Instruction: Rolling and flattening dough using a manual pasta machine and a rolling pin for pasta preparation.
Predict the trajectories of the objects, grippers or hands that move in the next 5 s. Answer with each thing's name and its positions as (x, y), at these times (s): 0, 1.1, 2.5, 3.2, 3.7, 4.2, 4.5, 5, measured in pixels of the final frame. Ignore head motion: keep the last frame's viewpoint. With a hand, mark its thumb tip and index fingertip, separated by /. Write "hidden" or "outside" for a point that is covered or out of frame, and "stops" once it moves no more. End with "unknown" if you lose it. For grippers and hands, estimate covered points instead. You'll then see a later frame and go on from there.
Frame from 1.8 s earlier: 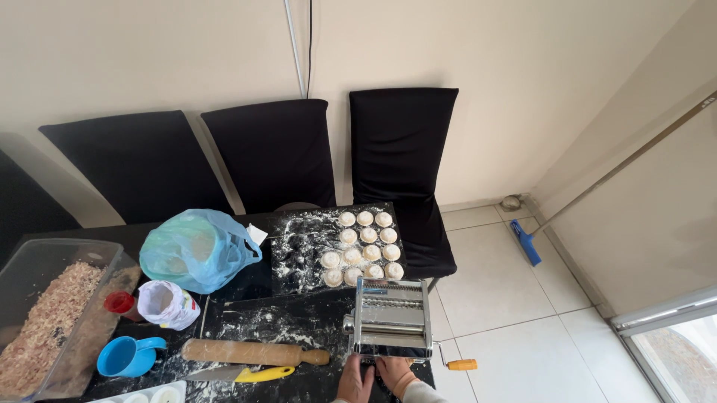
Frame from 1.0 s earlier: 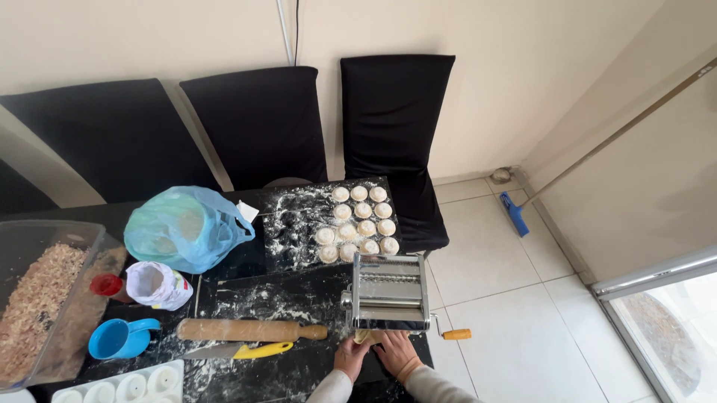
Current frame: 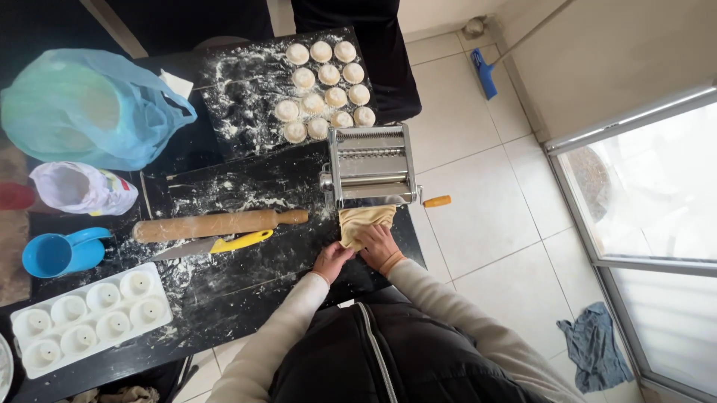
yellow dough sheet: (363, 221) (379, 243) (375, 249) (308, 273) (301, 277) (305, 279) (304, 277) (294, 280)
left hand: (351, 248)/(353, 247) (349, 229)/(371, 220) (314, 248)/(341, 241) (237, 284)/(227, 280) (215, 289)/(230, 283) (216, 290)/(232, 284) (212, 287)/(227, 280) (173, 294)/(176, 293)
right hand: (362, 250)/(356, 236) (396, 291)/(389, 278) (422, 259)/(416, 251) (387, 234)/(384, 232) (377, 235)/(371, 233) (377, 238)/(377, 239) (379, 235)/(375, 234) (390, 229)/(387, 227)

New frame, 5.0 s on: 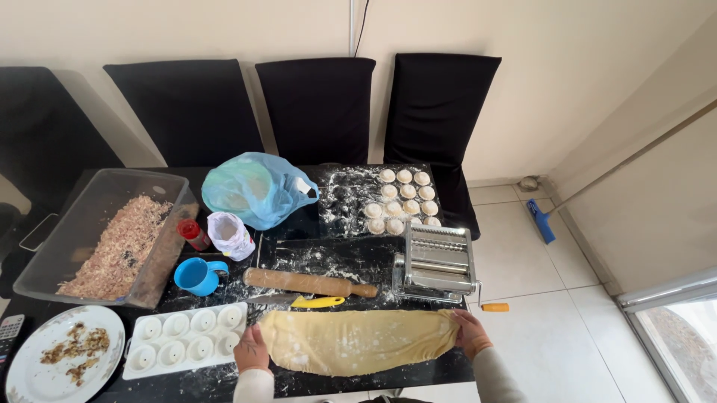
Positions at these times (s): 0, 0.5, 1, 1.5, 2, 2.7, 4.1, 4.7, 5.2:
left hand: (257, 323)/(257, 327) (263, 332)/(255, 341) (269, 341)/(245, 337) (358, 335)/(351, 321) (439, 335)/(435, 318) (436, 318)/(434, 315) (443, 315)/(442, 311) (392, 342)/(393, 333) (413, 371)/(413, 360)
right hand: (453, 311)/(449, 310) (449, 314)/(449, 315) (450, 311)/(451, 311) (446, 311)/(449, 311) (439, 320)/(440, 319) (439, 315)/(437, 315) (452, 328)/(458, 341) (466, 330)/(469, 342) (457, 350)/(459, 351)

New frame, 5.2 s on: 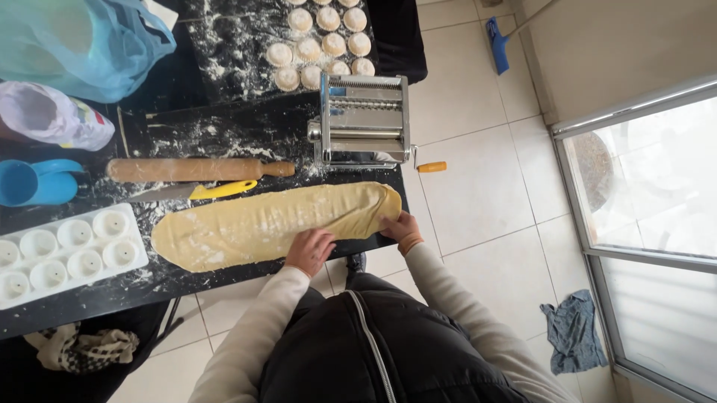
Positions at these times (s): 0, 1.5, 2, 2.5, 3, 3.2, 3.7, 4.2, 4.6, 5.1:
yellow dough sheet: (278, 224) (287, 232) (285, 232) (285, 231) (285, 231) (284, 231) (285, 233) (301, 229) (289, 228) (282, 227)
left hand: (332, 244)/(332, 234) (366, 198)/(367, 189) (367, 193)/(370, 191) (384, 191)/(377, 188) (383, 188)/(374, 191) (383, 186)/(374, 189) (380, 183)/(370, 183) (309, 218)/(307, 212) (233, 262)/(223, 257) (200, 266)/(187, 275)
right hand: (380, 215)/(382, 214) (396, 200)/(397, 189) (400, 201)/(400, 192) (401, 195)/(401, 195) (393, 194)/(394, 200) (396, 190)/(397, 201) (397, 186)/(404, 196) (382, 204)/(383, 191) (360, 204)/(361, 180) (312, 214)/(309, 186)

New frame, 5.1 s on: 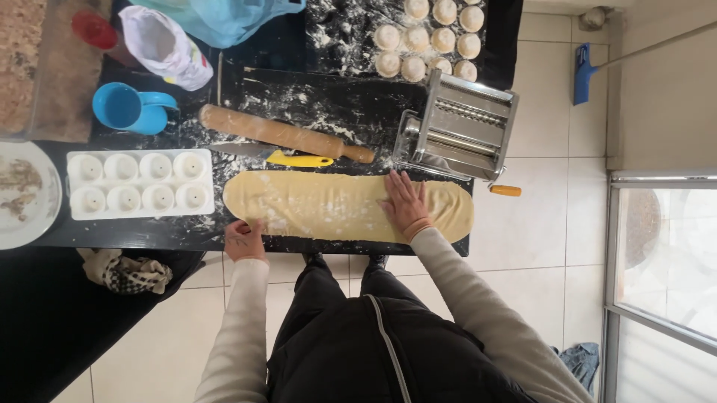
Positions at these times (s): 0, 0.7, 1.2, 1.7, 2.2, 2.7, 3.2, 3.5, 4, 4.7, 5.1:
yellow dough sheet: (347, 207) (348, 205) (343, 203) (346, 202) (352, 207) (358, 209) (367, 221) (365, 212) (398, 216) (392, 217) (387, 207)
white plastic ravioli mold: (140, 182) (140, 182) (140, 182) (140, 182) (140, 182) (140, 182) (140, 182) (140, 182) (161, 168) (229, 196) (235, 196)
left hand: (261, 219)/(247, 224) (269, 224)/(264, 225) (255, 219)/(255, 228) (244, 206)/(235, 209) (264, 207)/(261, 211) (282, 210)/(271, 210) (299, 228)/(288, 204) (296, 222)/(286, 195) (226, 188)/(203, 159) (291, 233)/(278, 196) (299, 205)/(311, 190)
right hand: (382, 205)/(387, 176) (272, 212)/(255, 184) (265, 210)/(251, 175) (261, 224)/(247, 182) (254, 240)/(256, 192) (275, 209)/(284, 180) (305, 195)/(296, 190) (321, 183)/(313, 177) (370, 196)/(365, 178) (367, 211)/(357, 192) (331, 222)/(322, 213)

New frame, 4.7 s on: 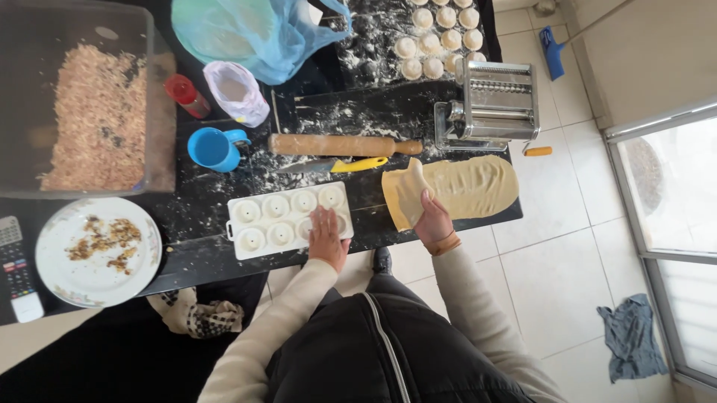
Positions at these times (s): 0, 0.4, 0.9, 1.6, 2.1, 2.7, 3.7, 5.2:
yellow dough sheet: (448, 189) (432, 189) (415, 192) (404, 192) (402, 201) (410, 205) (372, 186) (367, 194)
white plastic ravioli mold: (290, 219) (307, 209) stops
left hand: (349, 241)/(330, 209) (358, 208)/(359, 195) (332, 214)/(332, 209) (317, 193)/(318, 207) (319, 200)/(320, 204) (332, 197)/(333, 198) (276, 199)/(281, 207) (270, 201)/(263, 205)
right hand: (425, 190)/(409, 179) (386, 218)/(374, 214) (349, 236)/(338, 219) (381, 176)/(380, 157) (376, 184)/(377, 173) (385, 198)/(386, 180) (368, 181)/(380, 173) (385, 215)/(379, 206)

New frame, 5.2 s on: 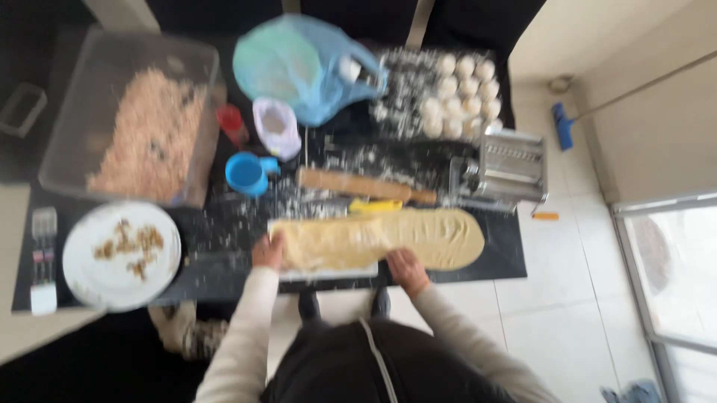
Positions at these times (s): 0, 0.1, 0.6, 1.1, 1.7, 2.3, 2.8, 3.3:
yellow dough sheet: (376, 241) (374, 242) (376, 241) (365, 245) (363, 246) (369, 242) (381, 240) (393, 230)
left hand: (283, 236)/(275, 239) (282, 231)/(270, 232) (288, 215)/(284, 219) (274, 223)/(265, 229) (274, 251)/(276, 250) (293, 250)/(296, 258) (299, 249)/(302, 247) (337, 220)/(343, 217)
right hand: (392, 263)/(387, 254) (392, 268)/(386, 255) (382, 254)/(383, 251) (364, 281)/(365, 275) (349, 279)/(351, 276) (317, 279)/(321, 259) (340, 273)/(337, 257) (393, 255)/(385, 242)

